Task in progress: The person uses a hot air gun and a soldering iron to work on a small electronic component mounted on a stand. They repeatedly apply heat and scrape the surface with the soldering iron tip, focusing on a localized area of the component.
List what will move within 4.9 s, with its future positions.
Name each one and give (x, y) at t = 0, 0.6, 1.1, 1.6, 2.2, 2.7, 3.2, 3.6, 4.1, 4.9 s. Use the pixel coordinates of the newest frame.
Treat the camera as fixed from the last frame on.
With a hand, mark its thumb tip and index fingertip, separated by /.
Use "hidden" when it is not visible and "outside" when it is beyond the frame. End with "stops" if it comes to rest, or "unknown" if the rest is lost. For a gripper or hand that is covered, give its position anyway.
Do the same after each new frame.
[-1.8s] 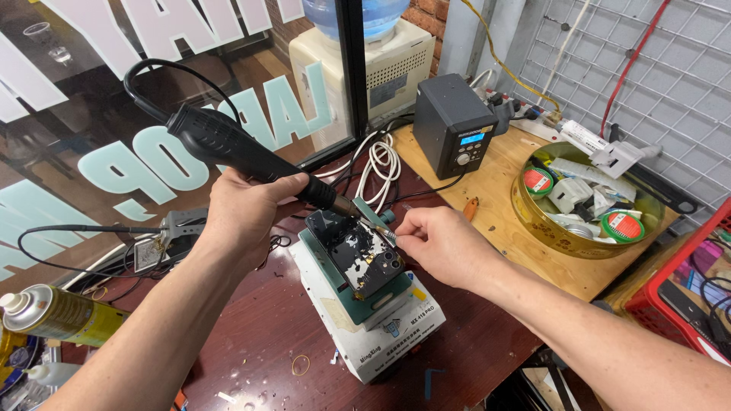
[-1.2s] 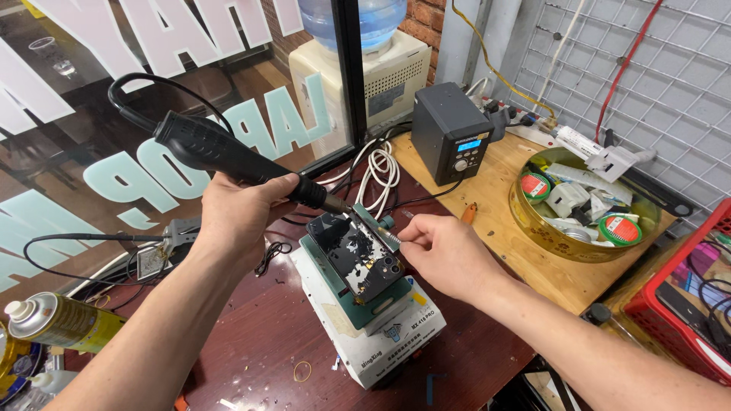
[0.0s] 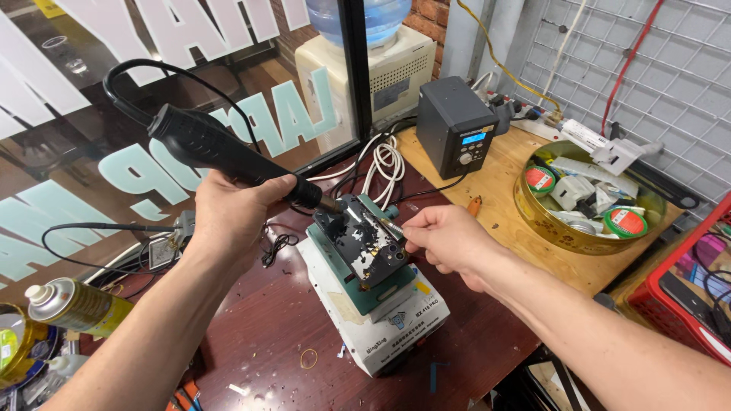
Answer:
black hot air gun: (232, 158) (135, 219) (184, 190) (251, 154) (252, 154) (257, 153) (254, 150) (235, 151) (252, 151) (253, 154)
thin metal scraper tool: (394, 227) (411, 212) (401, 235) (386, 232) (385, 231) (388, 231) (392, 223) (391, 229) (383, 227) (384, 227)
left hand: (290, 177)/(273, 169) (185, 226)/(172, 220) (234, 193)/(222, 188) (300, 172)/(293, 169) (302, 171)/(288, 169) (309, 170)/(296, 165) (301, 170)/(288, 168) (284, 167)/(272, 161) (301, 171)/(293, 167) (303, 172)/(292, 166)
right hand: (407, 233)/(405, 237) (419, 226)/(414, 224) (413, 247)/(408, 234) (403, 245)/(397, 243) (399, 246)/(397, 245) (399, 240)/(398, 239) (404, 231)/(400, 230) (407, 241)/(405, 239) (398, 237)/(397, 238) (400, 236)/(399, 235)

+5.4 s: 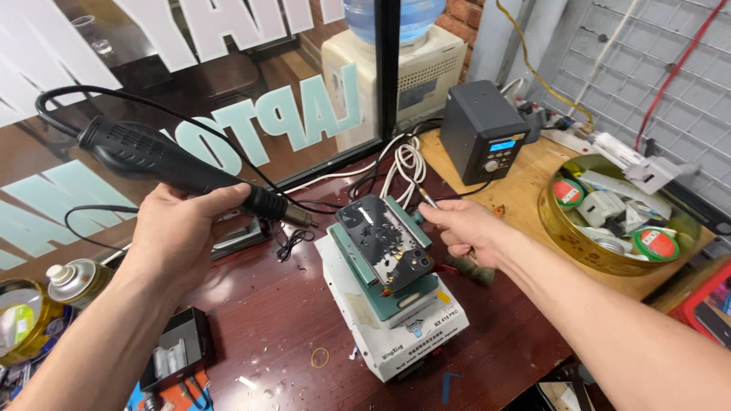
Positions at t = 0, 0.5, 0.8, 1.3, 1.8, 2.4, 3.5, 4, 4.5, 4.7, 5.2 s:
black hot air gun: (183, 170) (205, 175) (206, 178) (226, 167) (235, 164) (269, 152) (264, 151) (271, 150) (275, 153) (277, 151) (258, 146)
thin metal scraper tool: (429, 201) (419, 197) (418, 196) (416, 213) (413, 222) (409, 226) (408, 227) (408, 228) (405, 228) (403, 229) (408, 222)
left hand: (241, 187)/(229, 174) (257, 188)/(243, 179) (257, 189)/(242, 183) (275, 180)/(261, 174) (286, 173)/(279, 171) (317, 169)/(307, 168) (312, 168)/(296, 162) (317, 168)/(304, 162) (321, 171)/(309, 167) (325, 170)/(312, 165) (311, 160)/(299, 155)
right hand: (424, 208)/(426, 221) (418, 202)/(415, 224) (417, 203)/(416, 224) (431, 217)/(427, 209) (428, 235)/(425, 228) (421, 233)/(419, 231) (427, 238)/(424, 233) (422, 236)/(420, 234) (418, 238)/(418, 238) (420, 243)/(419, 243) (424, 233)/(418, 228)

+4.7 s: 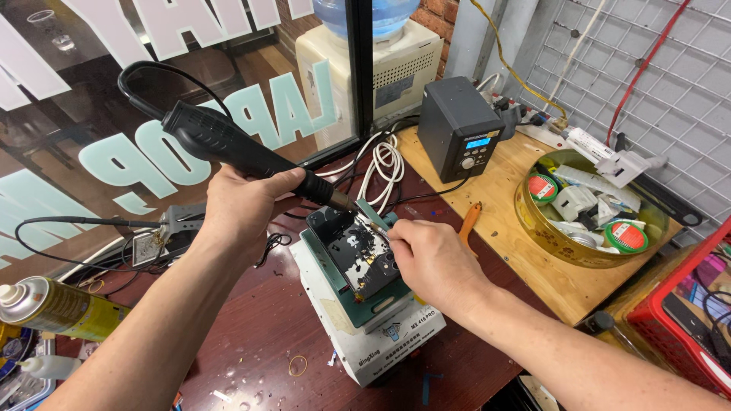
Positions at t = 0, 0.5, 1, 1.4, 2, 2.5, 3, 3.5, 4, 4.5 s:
black hot air gun: (244, 152) (224, 148) (239, 152) (243, 154) (244, 153) (235, 151) (231, 152) (236, 153) stops
left hand: (297, 171)/(284, 166) (282, 161)/(269, 156) (289, 169)/(272, 161) (296, 172)/(280, 164) (298, 170)/(291, 168) (291, 168)/(272, 161) (286, 170)/(267, 162) (289, 171)/(271, 165) (288, 173)/(268, 166) (294, 171)/(282, 165)
right hand: (397, 244)/(396, 243) (401, 233)/(396, 228) (394, 243)/(388, 238) (388, 238)/(384, 239) (389, 235)/(385, 234) (394, 229)/(390, 228) (398, 239)/(395, 236) (393, 235)/(391, 235) (385, 237)/(384, 238) (384, 236)/(384, 237)

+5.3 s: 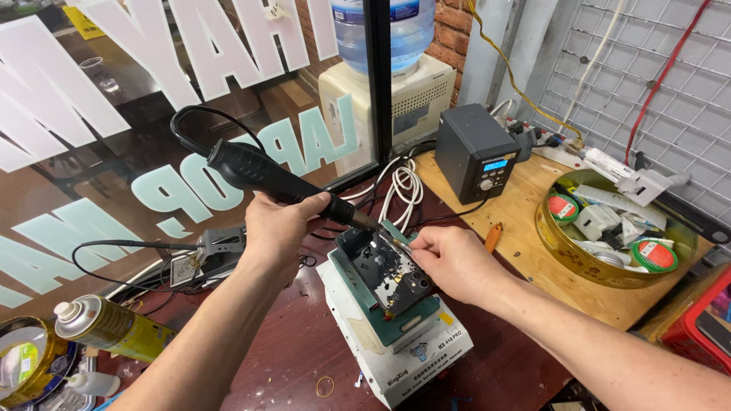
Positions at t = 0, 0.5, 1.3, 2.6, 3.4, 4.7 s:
black hot air gun: (281, 184) (240, 200) (188, 228) (256, 187) (260, 182) (263, 179)
thin metal scraper tool: (400, 244) (419, 230) (416, 239) (400, 247) (394, 242) (401, 230)
left hand: (327, 195)/(318, 196) (278, 216)/(266, 213) (229, 233)/(219, 229) (302, 197)/(293, 196) (307, 193)/(294, 189) (311, 193)/(300, 187)
right hand: (415, 254)/(414, 256) (425, 230)/(423, 236) (424, 250)/(419, 246) (414, 260)/(410, 260) (409, 254)/(404, 252) (419, 233)/(418, 231)

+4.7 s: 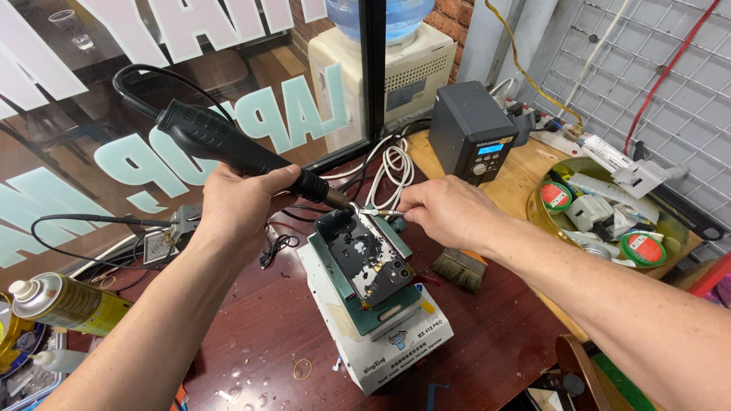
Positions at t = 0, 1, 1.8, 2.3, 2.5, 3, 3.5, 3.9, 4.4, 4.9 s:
thin metal scraper tool: (387, 212) (394, 218) (390, 211) (389, 218) (390, 217) (390, 221) (385, 223) (394, 217) (388, 229) (378, 225)
right hand: (406, 216)/(405, 214) (411, 225)/(418, 222) (409, 212)/(415, 207) (407, 221)/(417, 223) (406, 219)/(415, 223) (405, 226)/(411, 225) (395, 230)/(402, 232) (403, 224)/(405, 230) (399, 238)/(398, 237) (394, 242)/(392, 240)

